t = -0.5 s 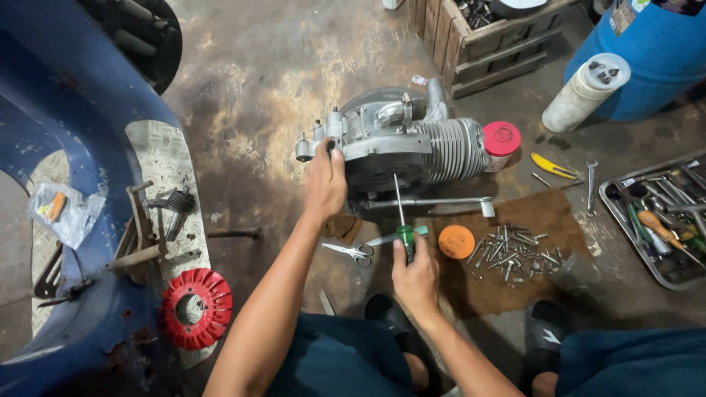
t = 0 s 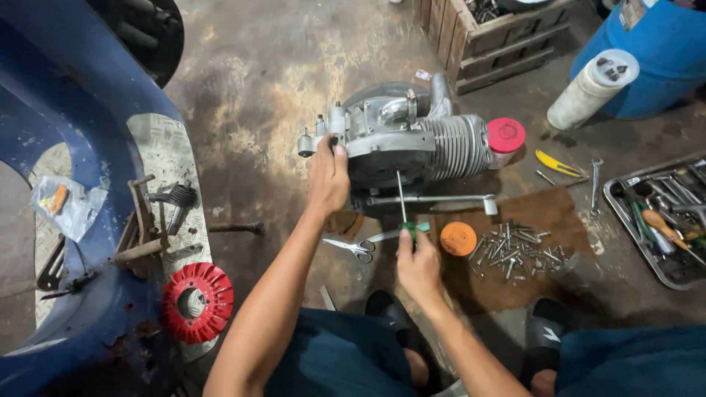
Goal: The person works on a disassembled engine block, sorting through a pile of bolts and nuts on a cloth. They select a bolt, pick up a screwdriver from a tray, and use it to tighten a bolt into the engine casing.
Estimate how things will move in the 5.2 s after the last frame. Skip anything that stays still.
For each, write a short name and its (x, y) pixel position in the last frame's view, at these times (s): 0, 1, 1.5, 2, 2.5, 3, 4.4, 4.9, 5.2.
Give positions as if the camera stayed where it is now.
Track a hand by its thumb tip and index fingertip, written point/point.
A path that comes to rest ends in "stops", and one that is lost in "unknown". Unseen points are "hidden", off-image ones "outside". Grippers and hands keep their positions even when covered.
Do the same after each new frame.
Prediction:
left hand: (339, 149)/(335, 136) (355, 153)/(334, 136) stops
right hand: (402, 232)/(401, 243) (404, 227)/(391, 233) (415, 220)/(393, 238) (396, 231)/(398, 206) (400, 233)/(402, 231) (411, 227)/(398, 213) (399, 233)/(402, 225) (406, 224)/(400, 206) (415, 229)/(391, 212)

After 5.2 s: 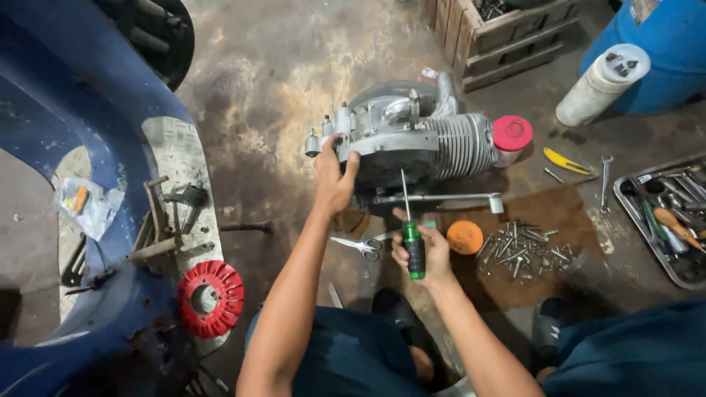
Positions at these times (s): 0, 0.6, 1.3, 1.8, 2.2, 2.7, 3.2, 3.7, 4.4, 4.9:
green and black handled screwdriver: (409, 226) (407, 224) (394, 223) (393, 223) (392, 225) (392, 227) (388, 229) stops
left hand: (358, 153)/(341, 134) (342, 152)/(341, 130) (397, 197)/(389, 197) (395, 196)/(396, 203) (396, 196)/(386, 195) (395, 195)/(386, 192) (393, 193)/(385, 194) (388, 188)/(379, 191) (379, 171)/(370, 176) (385, 174)/(385, 179)
right hand: (423, 225)/(399, 208) (407, 222)/(404, 203) (399, 227)/(392, 228) (386, 249)/(393, 233) (389, 256)/(390, 241) (389, 243)/(390, 244) (386, 238)/(385, 239) (390, 241)/(389, 239) (377, 254)/(382, 239) (382, 249)/(383, 243)

